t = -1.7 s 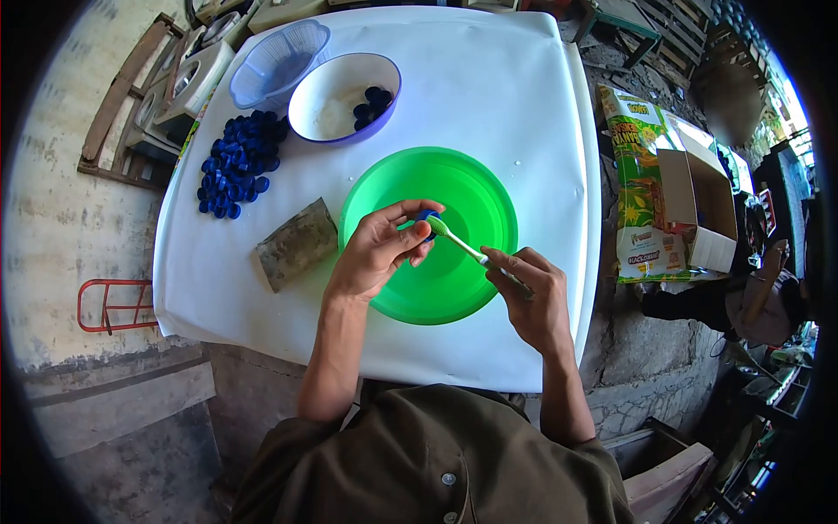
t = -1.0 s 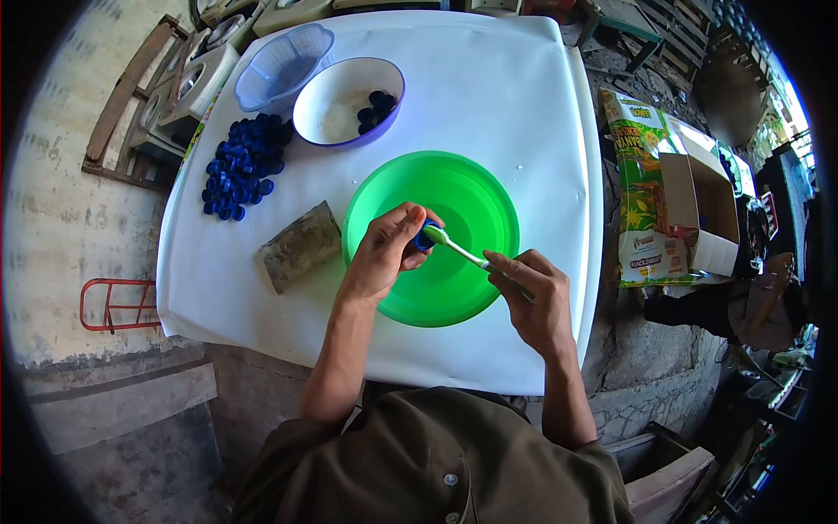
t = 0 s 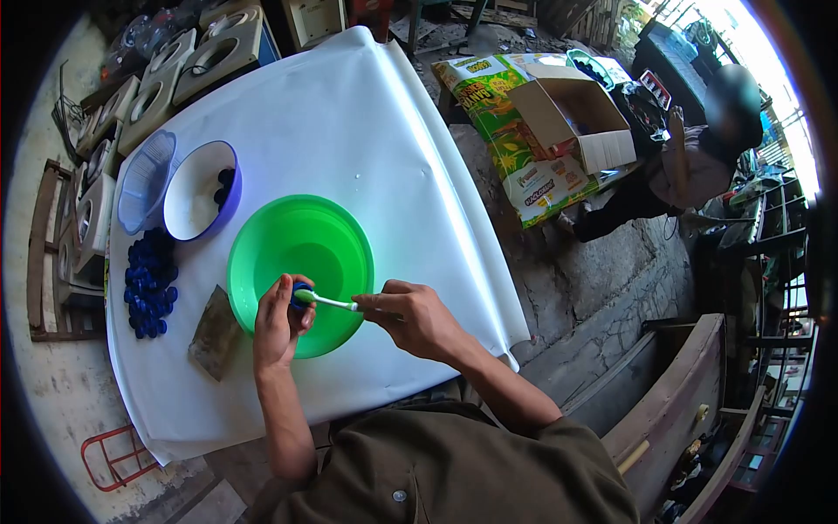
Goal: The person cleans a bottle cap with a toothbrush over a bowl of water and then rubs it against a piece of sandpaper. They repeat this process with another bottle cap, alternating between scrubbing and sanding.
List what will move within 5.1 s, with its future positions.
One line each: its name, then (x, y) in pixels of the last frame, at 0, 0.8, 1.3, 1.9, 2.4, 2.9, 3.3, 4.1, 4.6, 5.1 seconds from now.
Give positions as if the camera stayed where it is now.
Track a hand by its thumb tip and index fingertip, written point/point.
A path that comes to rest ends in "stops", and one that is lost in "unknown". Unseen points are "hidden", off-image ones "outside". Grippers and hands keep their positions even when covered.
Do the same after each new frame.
green and white toothbrush: (348, 305) (332, 305) (322, 294) (325, 298) (331, 263) (306, 277) (314, 276) (342, 262) (318, 246) (318, 256)
blue bottle cap: (300, 295) (284, 290) (275, 293) (278, 297) (274, 280) (259, 266) (258, 274) (298, 278) (260, 244) (265, 240)
left hand: (282, 273)/(306, 284) (262, 274)/(293, 287) (256, 270)/(287, 283) (261, 273)/(290, 294) (258, 265)/(279, 269) (262, 277)/(250, 257) (272, 289)/(249, 260) (303, 290)/(295, 266) (258, 255)/(261, 228) (256, 251)/(261, 224)
right hand: (370, 315)/(356, 300) (355, 312)/(339, 298) (349, 302)/(330, 285) (349, 298)/(331, 284) (356, 270)/(338, 253) (333, 296)/(314, 273) (340, 293)/(323, 270) (373, 270)/(351, 259) (346, 275)/(325, 243) (344, 286)/(318, 248)

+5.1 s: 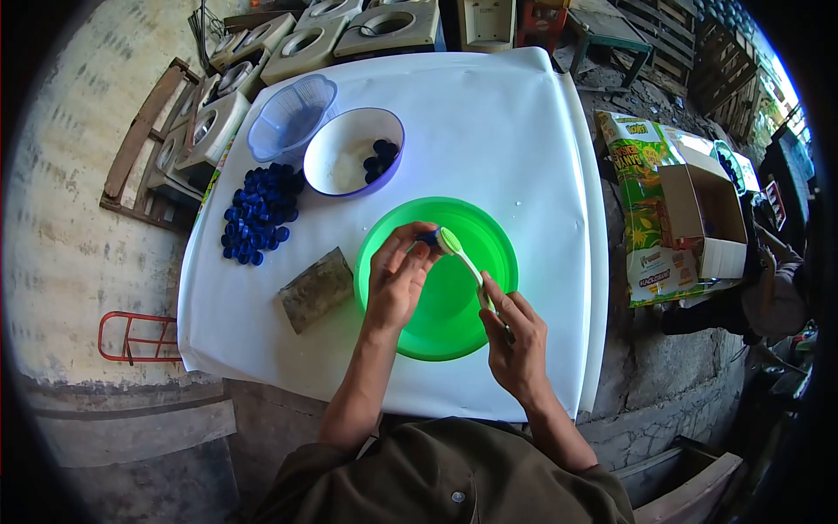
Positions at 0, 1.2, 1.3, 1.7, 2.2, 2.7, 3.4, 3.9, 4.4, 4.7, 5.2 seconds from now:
green and white toothbrush: (477, 276) (469, 276) (461, 272) (462, 273) (451, 281) (451, 282) (452, 277) (449, 294) (450, 290) (451, 289) (461, 280)
blue bottle cap: (429, 240) (411, 234) (417, 241) (422, 246) (409, 243) (410, 248) (407, 250) (389, 242) (404, 253) (401, 253) (418, 259)
left hand: (418, 247)/(429, 221) (395, 246)/(406, 220) (401, 249)/(416, 223) (416, 250)/(426, 222) (397, 249)/(412, 228) (390, 251)/(410, 225) (382, 252)/(405, 223) (367, 248)/(384, 220) (397, 256)/(406, 222) (390, 255)/(406, 222) (402, 263)/(426, 229)
right hand: (486, 313)/(483, 271) (472, 319)/(471, 279) (465, 310)/(465, 268) (468, 311)/(467, 269) (461, 316)/(459, 276) (457, 320)/(455, 279) (460, 317)/(458, 275) (461, 330)/(458, 290) (458, 325)/(455, 284) (460, 327)/(457, 286) (467, 322)/(464, 282)

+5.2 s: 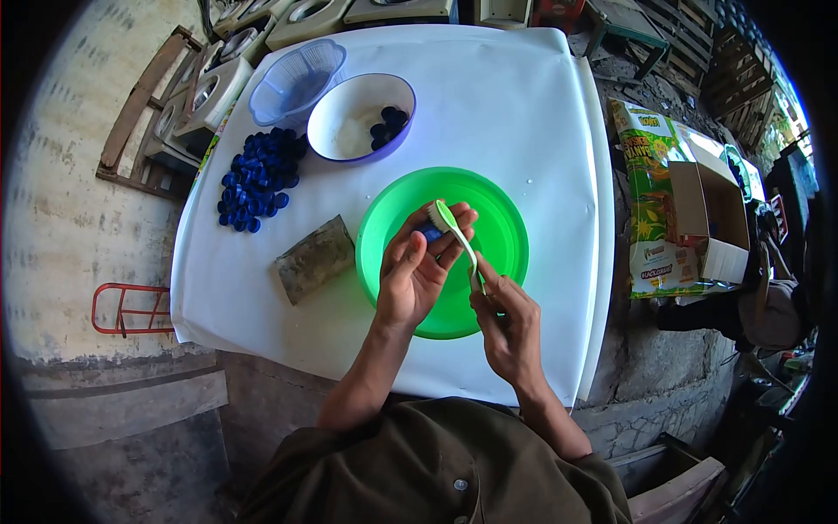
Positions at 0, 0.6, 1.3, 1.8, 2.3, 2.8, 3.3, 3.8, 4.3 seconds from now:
green and white toothbrush: (471, 255) (474, 273) (467, 266) (471, 259) (474, 269) (462, 272) (469, 264) (468, 277) (467, 271)
blue bottle cap: (428, 231) (407, 217) (414, 223) (425, 234) (407, 223) (418, 227) stops
left hand: (412, 233)/(437, 199) (385, 226)/(405, 196) (401, 235)/(415, 207) (404, 239)/(423, 207) (379, 232)/(399, 209) (402, 236)/(416, 209) (421, 246)/(425, 197) (419, 243)/(421, 194) (417, 248)/(425, 203)

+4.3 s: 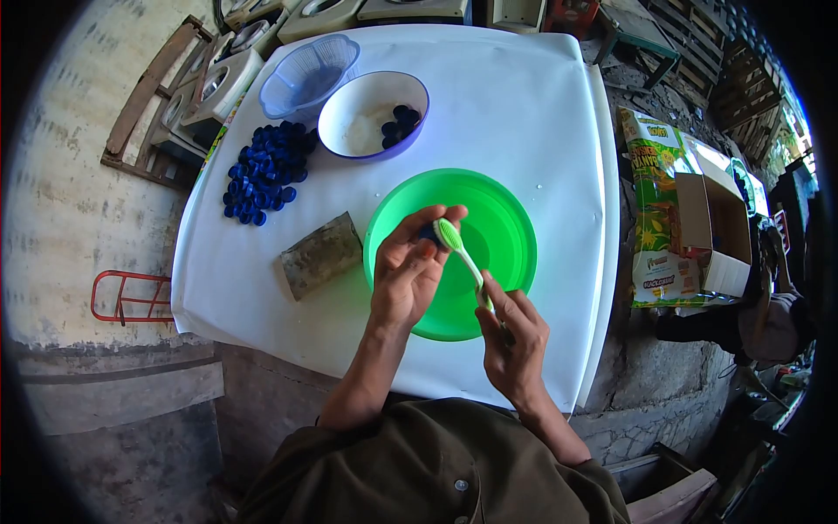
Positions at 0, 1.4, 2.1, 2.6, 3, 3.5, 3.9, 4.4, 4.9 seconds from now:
blue bottle cap: (432, 233) (438, 230) (439, 232) (429, 229) (433, 241) (416, 237) (408, 231) (431, 239) (441, 253)
left hand: (428, 249)/(438, 204) (427, 245)/(436, 211) (425, 242)/(442, 210) (410, 238)/(431, 207) (413, 248)/(444, 215) (395, 249)/(424, 205) (388, 241)/(409, 197) (418, 243)/(435, 204) (439, 263)/(445, 207)

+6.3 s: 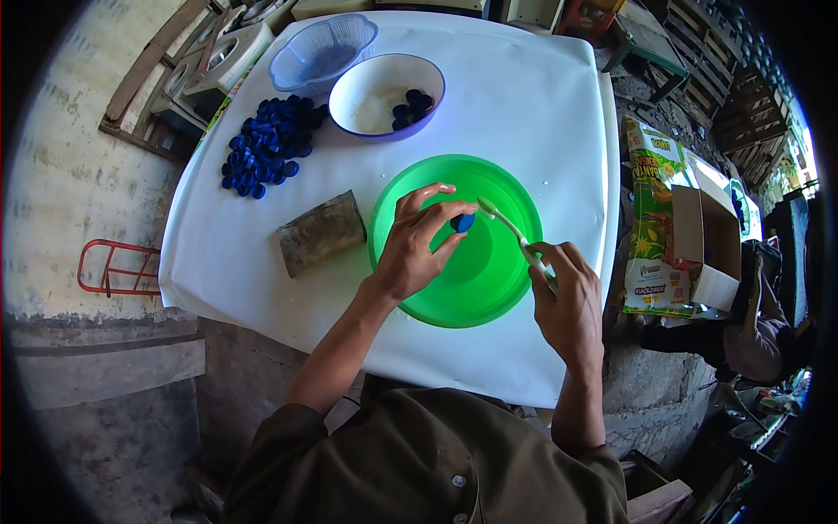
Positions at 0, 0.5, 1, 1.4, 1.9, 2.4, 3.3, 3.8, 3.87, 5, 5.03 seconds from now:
green and white toothbrush: (520, 240) (507, 244) (487, 250) (497, 248) (527, 239) (538, 236) (523, 239) (515, 234) (516, 234) (504, 246) (503, 245)
blue bottle cap: (462, 221) (460, 216) (449, 213) (444, 214) (449, 226) (430, 209) (339, 220) (317, 239) (318, 239) (302, 255) (302, 254)
left hand: (458, 234)/(470, 208) (463, 230)/(441, 188) (454, 226)/(429, 182) (451, 229)/(425, 187) (457, 239)/(451, 203) (435, 221)/(423, 190) (352, 229)/(335, 217) (323, 248)/(317, 243) (325, 250)/(319, 242) (309, 259)/(303, 243) (308, 258)/(302, 242)
right hand: (536, 270)/(536, 249) (521, 282)/(515, 244) (507, 286)/(501, 249) (509, 287)/(503, 250) (539, 283)/(538, 248) (543, 289)/(549, 251) (526, 288)/(531, 251) (517, 281)/(524, 244) (517, 282)/(525, 245) (513, 289)/(515, 253) (512, 289)/(515, 253)

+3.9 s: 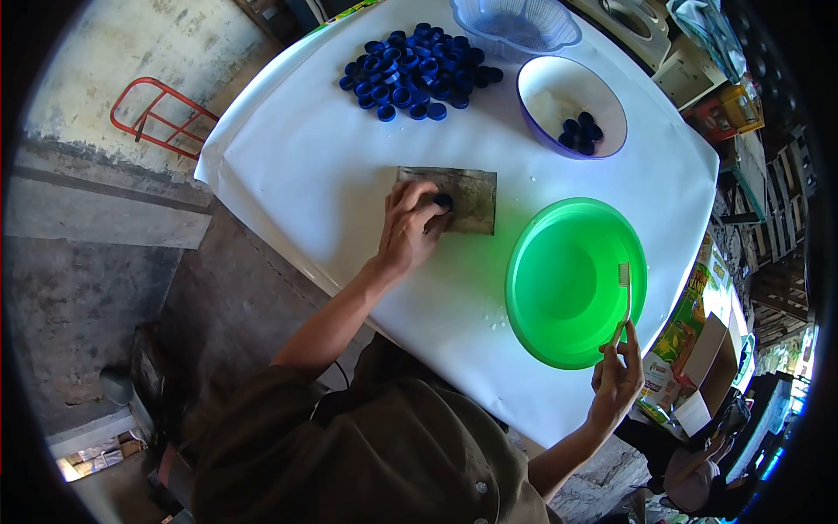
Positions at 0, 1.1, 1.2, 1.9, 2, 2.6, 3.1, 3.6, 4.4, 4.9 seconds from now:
green and white toothbrush: (628, 309) (617, 314) (617, 313) (614, 313) (616, 314) (615, 319) (613, 317) (618, 319) (631, 308) (618, 331)
blue bottle cap: (443, 203) (418, 211) (418, 210) (414, 209) (415, 210) (423, 214) (418, 209) (431, 199) (502, 143) hidden
left hand: (443, 218)/(443, 207) (423, 219)/(426, 200) (422, 217)/(425, 197) (413, 221)/(411, 202) (411, 225)/(409, 206) (423, 219)/(431, 201) (416, 220)/(414, 212) (430, 209)/(432, 183) (496, 157)/(504, 129) (589, 106)/(588, 96)
right hand: (609, 348)/(629, 321) (604, 353)/(619, 324) (604, 353)/(620, 324) (602, 352)/(617, 322) (605, 350)/(617, 323) (601, 358)/(616, 330) (601, 356)/(616, 327) (605, 356)/(620, 328) (612, 346)/(630, 318) (595, 364)/(615, 343)

